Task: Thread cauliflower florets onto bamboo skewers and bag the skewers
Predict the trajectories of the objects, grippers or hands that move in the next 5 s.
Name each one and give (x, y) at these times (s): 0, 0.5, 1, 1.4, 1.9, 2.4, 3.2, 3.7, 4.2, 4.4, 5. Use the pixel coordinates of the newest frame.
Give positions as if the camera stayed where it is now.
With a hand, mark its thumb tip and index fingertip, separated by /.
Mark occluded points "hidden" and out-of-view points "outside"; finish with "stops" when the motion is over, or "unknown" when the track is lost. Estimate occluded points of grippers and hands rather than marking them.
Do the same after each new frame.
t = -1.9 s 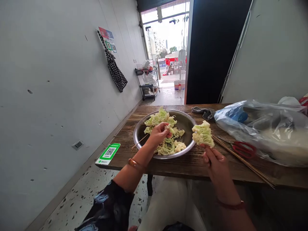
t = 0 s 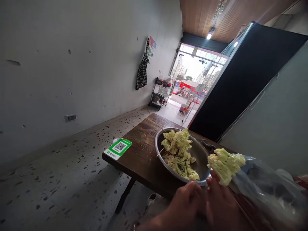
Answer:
skewer loaded with cauliflower: hidden (214, 160) (201, 153) (194, 148) (194, 154) stops
left hand: (203, 198)/(202, 202) (186, 173)/(188, 181) unknown

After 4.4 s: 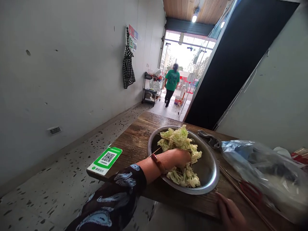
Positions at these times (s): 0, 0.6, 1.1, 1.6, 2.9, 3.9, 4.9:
bamboo skewer: hidden hidden hidden (231, 174) (210, 163) (214, 168) (215, 172)
long-stemmed cauliflower floret: hidden (199, 155) (209, 154) (207, 153) (198, 148) (202, 152) (202, 152)
left hand: (182, 164)/(183, 165) (201, 152)/(197, 154) (210, 153)/(205, 150) (207, 155)/(202, 150) (204, 153)/(199, 152) (212, 160)/(204, 150) (208, 154)/(203, 153)
right hand: (218, 201)/(215, 194) (222, 202)/(216, 193) (226, 201)/(218, 192) (235, 182)/(233, 174) (222, 180)/(216, 179) (221, 181)/(218, 189) (226, 190)/(221, 191)

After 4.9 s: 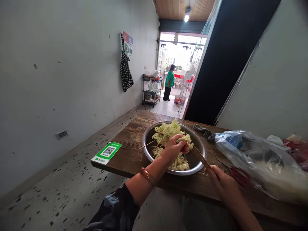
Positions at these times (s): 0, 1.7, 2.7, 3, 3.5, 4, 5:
bamboo skewer: (201, 158) (218, 164) (192, 151) (192, 149) stops
long-stemmed cauliflower floret: (185, 139) (183, 137) (189, 141) (192, 143) stops
left hand: (189, 140)/(187, 140) (183, 140)/(185, 137) (189, 139)/(188, 143) (191, 140)/(187, 145) (189, 139)/(185, 139) (187, 139)/(185, 139) (190, 142)/(189, 145)
right hand: (208, 171)/(206, 173) (223, 160)/(220, 154) (194, 156)/(190, 153) (194, 155)/(190, 149) (195, 156)/(190, 149) (193, 156)/(188, 149) (195, 156)/(190, 150)

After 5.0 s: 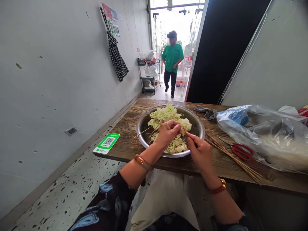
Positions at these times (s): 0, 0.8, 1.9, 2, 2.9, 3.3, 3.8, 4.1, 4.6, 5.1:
bamboo skewer: (184, 132) (183, 133) (190, 129) (190, 128) (190, 128) (188, 129) (185, 126) (182, 126) (182, 129) (182, 130)
long-stemmed cauliflower floret: (185, 125) (185, 126) (193, 126) (192, 125) (193, 126) (191, 127) (188, 128) (187, 129) stops
thin cauliflower floret: hidden hidden hidden hidden hidden (179, 125) (177, 124) (175, 122) (176, 117) (175, 117)
left hand: (183, 125)/(182, 128) (182, 124)/(180, 126) (185, 123)/(186, 129) (185, 129)/(184, 134) (179, 135)/(180, 136) (178, 124)/(181, 122) (181, 125)/(181, 121) (178, 121)/(177, 120) (175, 119)/(173, 119) (175, 120)/(172, 119)
right hand: (189, 138)/(184, 133) (186, 139)/(183, 134) (192, 133)/(187, 133) (193, 133)/(188, 131) (193, 133)/(188, 132) (192, 134)/(188, 132) (189, 136)/(185, 133) (187, 137)/(183, 134) stops

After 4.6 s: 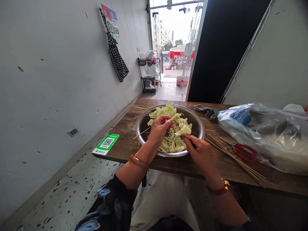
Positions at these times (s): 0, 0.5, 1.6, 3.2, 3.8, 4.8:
bamboo skewer: (181, 130) (180, 130) (183, 128) (188, 129) (190, 128) (190, 140)
long-stemmed cauliflower floret: (184, 131) (184, 131) (187, 129) (190, 129) (194, 128) (193, 141)
thin cauliflower floret: (174, 117) (174, 118) (184, 126) (187, 126) (191, 124) (191, 137)
left hand: (174, 120)/(171, 120) (173, 121)/(171, 119) (181, 122)/(182, 127) (175, 144)/(172, 142) (184, 132)/(179, 131) (183, 127)/(182, 126)
right hand: (186, 139)/(180, 136) (185, 139)/(180, 136) (187, 136)/(183, 134) (190, 136)/(185, 134) (193, 134)/(188, 133) (194, 147)/(189, 144)

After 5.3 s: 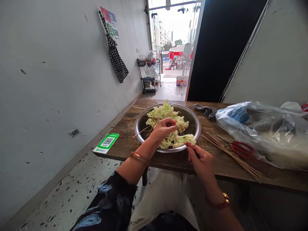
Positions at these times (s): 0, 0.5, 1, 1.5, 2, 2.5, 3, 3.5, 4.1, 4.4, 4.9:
bamboo skewer: (184, 140) (183, 142) (185, 141) (185, 141) (185, 141) (185, 140) (187, 135) (184, 136) (204, 137) (204, 138) (199, 139)
long-stemmed cauliflower floret: (188, 141) (187, 142) (188, 141) (188, 142) (188, 142) (188, 141) (189, 136) (187, 138) (206, 138) (205, 139) (200, 141)
thin cauliflower floret: (185, 137) (184, 139) (186, 138) (186, 138) (186, 138) (186, 138) (187, 133) (185, 134) (204, 135) (204, 136) (198, 137)
pale cauliflower floret: (176, 125) (178, 126) (183, 124) (183, 123) (184, 123) (185, 123) (190, 129) (188, 130) (207, 132) (206, 133) (201, 134)
cauliflower floret: hidden hidden hidden hidden hidden hidden hidden hidden (179, 142) (182, 142) (180, 131)
left hand: (180, 128)/(176, 126) (178, 122)/(175, 125) (181, 125)/(181, 125) (181, 124)/(176, 124) (181, 125)/(177, 125) (182, 127)/(179, 127) (183, 125)/(184, 126) (185, 131)/(182, 134) (181, 134)/(182, 136) (181, 145)/(182, 145) (181, 124)/(181, 127)
right hand: (189, 147)/(184, 145) (187, 150)/(182, 149) (189, 148)/(185, 147) (188, 148)/(184, 147) (189, 148)/(185, 147) (189, 147)/(185, 150) (189, 143)/(185, 145) (186, 144)/(187, 154) (204, 143)/(201, 142) (204, 145)/(200, 143) (200, 148)/(195, 146)

